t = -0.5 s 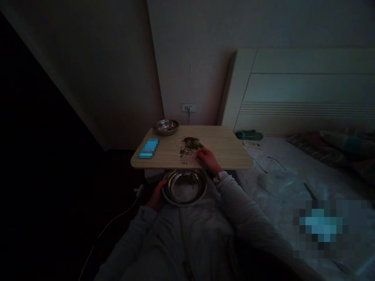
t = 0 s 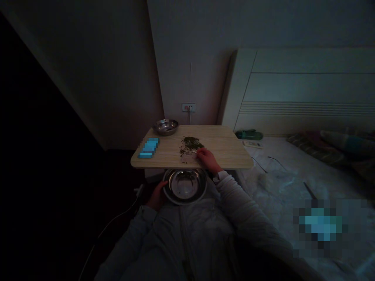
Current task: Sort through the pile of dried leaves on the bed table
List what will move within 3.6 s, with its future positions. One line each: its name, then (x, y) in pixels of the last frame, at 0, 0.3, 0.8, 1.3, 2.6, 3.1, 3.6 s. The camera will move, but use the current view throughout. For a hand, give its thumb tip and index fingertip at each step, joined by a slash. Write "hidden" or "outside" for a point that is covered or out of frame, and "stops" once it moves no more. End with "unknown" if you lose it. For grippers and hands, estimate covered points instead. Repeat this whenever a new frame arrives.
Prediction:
small clear plastic scraper: (189, 157) (189, 157) (188, 158) (188, 158) (188, 160) (196, 154) (231, 161)
right hand: (196, 154)/(196, 154) (196, 155)/(196, 155) (196, 155)/(196, 155) (196, 156)/(195, 156) (195, 157)/(194, 158) (202, 150)/(202, 152) (237, 159)/(238, 159)

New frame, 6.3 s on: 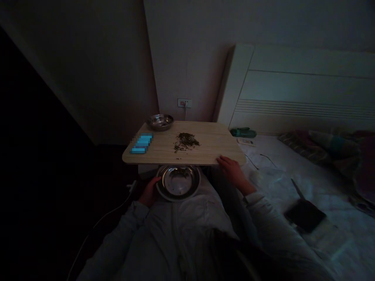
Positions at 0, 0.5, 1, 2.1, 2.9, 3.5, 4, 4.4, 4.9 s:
small clear plastic scraper: (219, 159) (193, 141) (186, 148) (184, 154) (183, 155) stops
right hand: (220, 168)/(215, 161) (197, 141)/(197, 141) (190, 146)/(190, 149) (190, 151)/(188, 151) (189, 152)/(187, 152) stops

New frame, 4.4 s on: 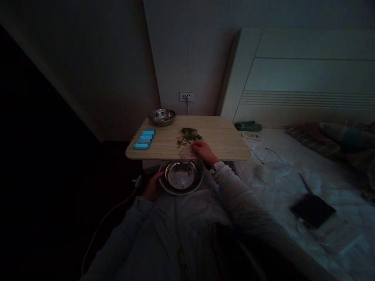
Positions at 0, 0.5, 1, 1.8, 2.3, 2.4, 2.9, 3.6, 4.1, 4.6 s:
small clear plastic scraper: (186, 151) (186, 152) (186, 151) (184, 146) (185, 148) (185, 148) (186, 147) (180, 153) (191, 149) (204, 145)
right hand: (191, 147)/(189, 148) (191, 148)/(189, 149) (191, 147)/(189, 148) (192, 146)/(188, 144) (192, 147)/(188, 146) (192, 147)/(188, 146) (192, 145)/(189, 144) (185, 152)/(184, 150) (196, 150)/(195, 148) (206, 142)/(207, 141)

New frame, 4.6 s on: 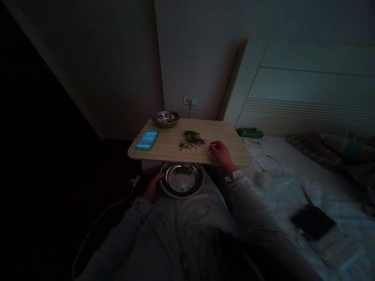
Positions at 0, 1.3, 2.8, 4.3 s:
small clear plastic scraper: (206, 149) (198, 144) (190, 146) (179, 151)
right hand: (209, 146)/(210, 145) (202, 144)/(202, 142) (194, 147)/(191, 145) (186, 151)/(183, 148)

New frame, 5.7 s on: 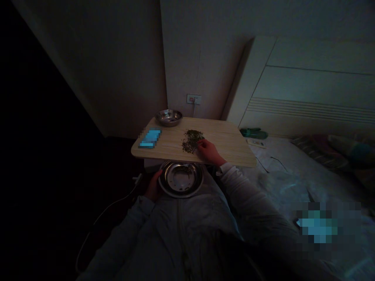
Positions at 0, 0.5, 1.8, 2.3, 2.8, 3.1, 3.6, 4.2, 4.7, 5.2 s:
small clear plastic scraper: (192, 147) (190, 147) (188, 152) (186, 153) (185, 154) (185, 155) (190, 147) (194, 147) (197, 149) (196, 150)
right hand: (198, 147)/(195, 145) (195, 147)/(192, 145) (195, 150)/(191, 147) (193, 152)/(190, 149) (192, 153)/(188, 150) (192, 154)/(188, 151) (196, 151)/(193, 148) (199, 150)/(196, 148) (204, 150)/(200, 148) (204, 151)/(199, 149)

